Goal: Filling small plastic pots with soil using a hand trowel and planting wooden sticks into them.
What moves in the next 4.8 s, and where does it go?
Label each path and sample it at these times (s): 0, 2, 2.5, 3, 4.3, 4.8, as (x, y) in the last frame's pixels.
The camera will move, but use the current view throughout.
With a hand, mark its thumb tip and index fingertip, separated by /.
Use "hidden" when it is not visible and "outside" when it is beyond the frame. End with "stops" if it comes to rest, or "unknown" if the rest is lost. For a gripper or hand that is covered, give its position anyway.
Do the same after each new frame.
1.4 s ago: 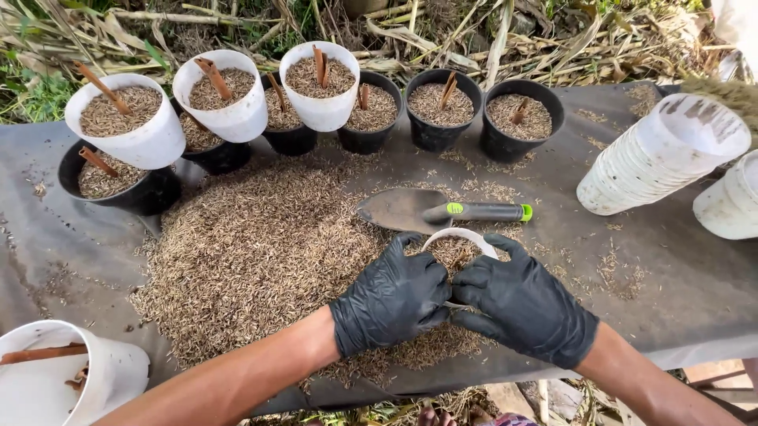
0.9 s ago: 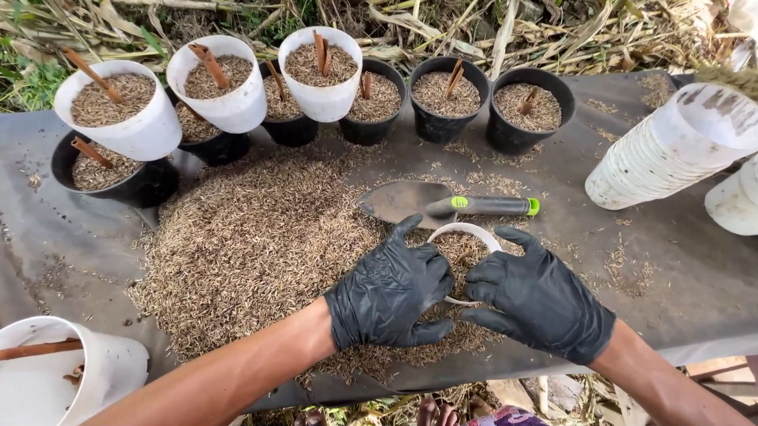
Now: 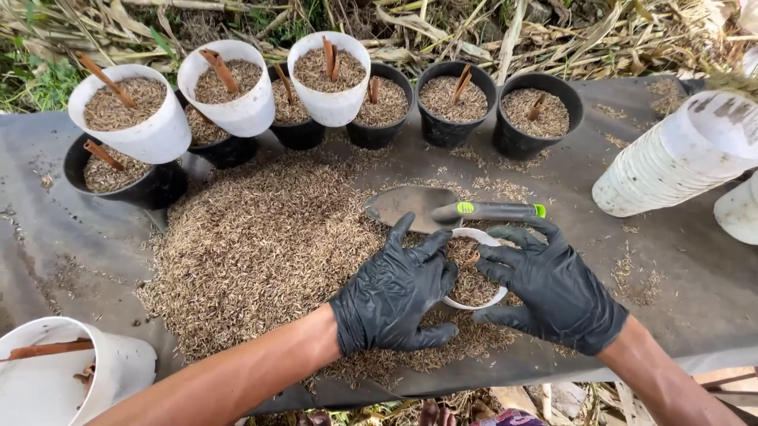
hand trowel with black and green handle: (447, 209) (447, 209) (447, 209) (447, 209) (456, 193) (440, 174)
left hand: (458, 335)/(473, 261) (459, 325)/(444, 312) (428, 250)/(437, 264) (453, 326)/(441, 292) (336, 167)/(314, 189) (322, 167)/(316, 165)
right hand: (475, 319)/(469, 263) (475, 326)/(482, 299) (463, 318)/(465, 304) (470, 325)/(473, 286) (499, 209)/(487, 191) (483, 193)/(490, 174)

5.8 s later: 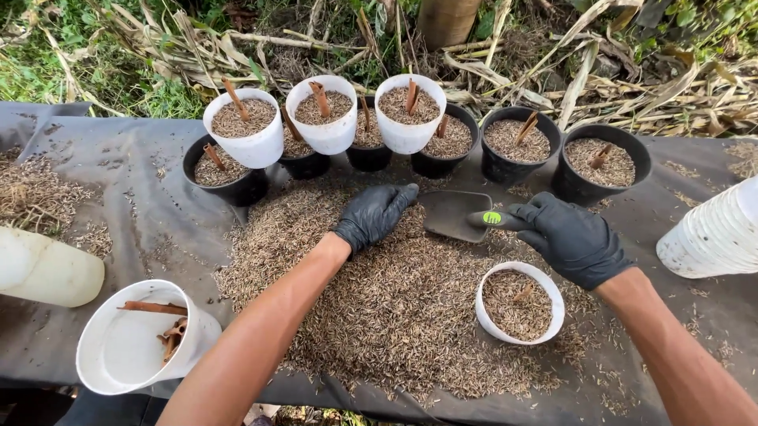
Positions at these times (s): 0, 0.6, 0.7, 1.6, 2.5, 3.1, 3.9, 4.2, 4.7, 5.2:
hand trowel with black and green handle: (478, 218) (485, 217) (493, 216) (502, 225) (512, 224) (588, 227) (640, 285) (647, 259) (599, 261) (575, 252)
small white plastic pot with soil and a stick: (519, 303) (519, 303) (519, 303) (519, 303) (519, 303) (519, 303) (517, 304) (519, 307) (518, 296) (515, 284)
left hand: (416, 186)/(411, 211) (397, 173)/(401, 187) (402, 181)/(399, 197) (413, 214)/(408, 223) (439, 215)/(444, 199) (442, 209)/(437, 222) (503, 358)/(519, 244) (511, 364)/(521, 252) (512, 338)/(533, 249) (514, 341)/(518, 244)
right hand: (511, 236)/(512, 217) (529, 235)/(520, 207) (541, 235)/(533, 204) (550, 245)/(541, 214) (556, 238)/(548, 215) (653, 255)/(642, 227) (743, 324)/(722, 281) (717, 313)/(735, 274) (641, 297)/(646, 273) (610, 294)/(608, 269)

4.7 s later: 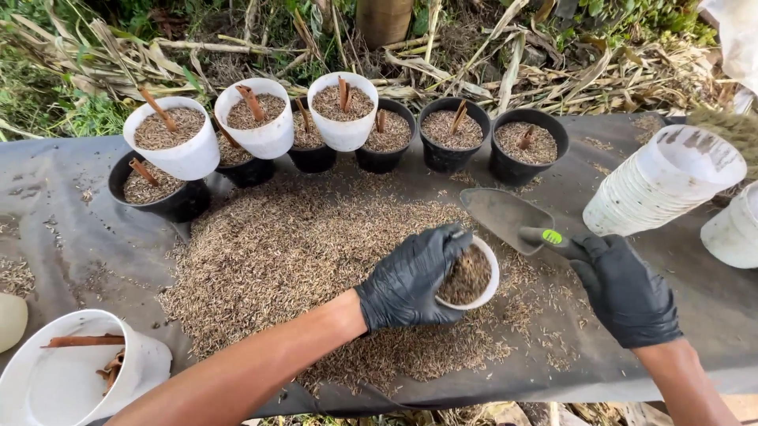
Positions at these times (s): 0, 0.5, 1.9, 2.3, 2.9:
hand trowel with black and green handle: (534, 231) (515, 226) stops
left hand: (464, 313)/(469, 226) (466, 316)/(459, 224) (452, 306)/(460, 243) (434, 267)/(465, 242) (405, 235)/(449, 225)
right hand: (573, 259)/(575, 237) (549, 260)/(545, 238) (472, 307)/(473, 249) (459, 309)/(457, 256) (457, 302)/(458, 260)

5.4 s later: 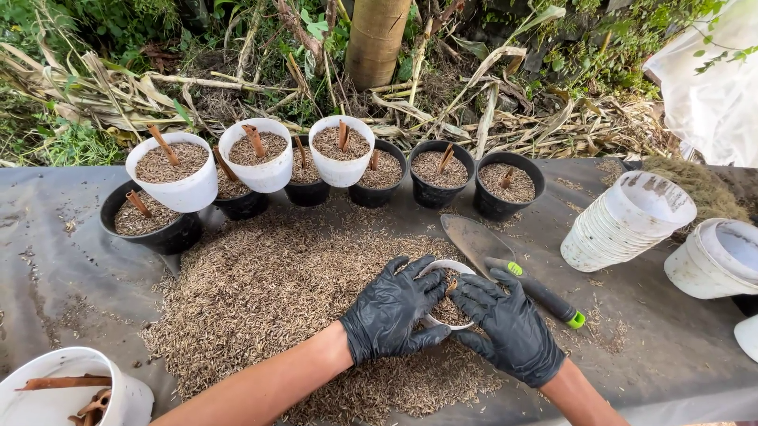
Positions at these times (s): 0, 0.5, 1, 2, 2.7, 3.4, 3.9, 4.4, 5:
left hand: (414, 288)/(429, 287) (431, 310)/(449, 282) (431, 289)/(450, 284) (436, 311)/(453, 285) (414, 290)/(428, 286) (430, 301)/(450, 280) (450, 336)/(460, 286) (445, 340)/(462, 296) (445, 331)/(459, 284)

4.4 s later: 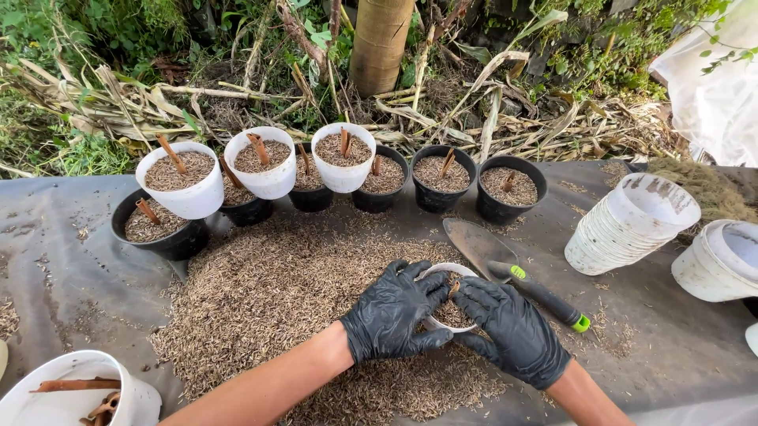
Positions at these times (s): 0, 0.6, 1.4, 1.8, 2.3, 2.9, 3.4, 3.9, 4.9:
left hand: (446, 340)/(463, 297) (446, 331)/(460, 285) (412, 272)/(446, 275) (415, 257)/(455, 276) (429, 293)/(430, 307) (430, 289)/(432, 298) (409, 270)/(444, 263) (388, 252)/(440, 258) (424, 293)/(453, 274)
right hand: (456, 336)/(454, 293) (459, 340)/(451, 286) (448, 346)/(449, 304) (449, 342)/(445, 315) (451, 334)/(449, 317) (452, 334)/(451, 336) (456, 343)/(457, 286) (452, 340)/(452, 294) (452, 347)/(451, 286)

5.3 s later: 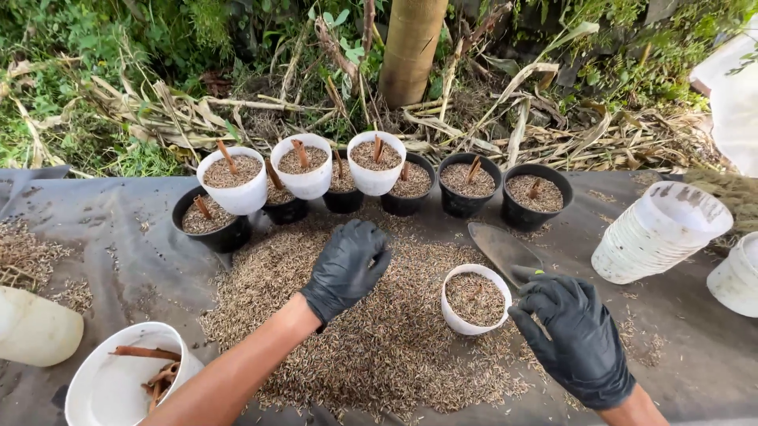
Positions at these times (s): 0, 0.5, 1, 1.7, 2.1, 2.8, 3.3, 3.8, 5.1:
left hand: (392, 248)/(382, 253) (390, 300)/(386, 274) (387, 265)/(392, 248) (427, 295)/(426, 285) (461, 336)/(455, 302) (471, 330)/(481, 275) (419, 254)/(458, 257) (452, 271)/(481, 272) (452, 282)/(456, 294)
right hand: (511, 311)/(518, 313) (400, 371)/(391, 364) (408, 335)/(396, 339) (464, 259)/(462, 244) (473, 273)/(467, 265) (499, 282)/(479, 281) (506, 287)/(494, 288) (501, 289)/(483, 290) (472, 333)/(481, 329)

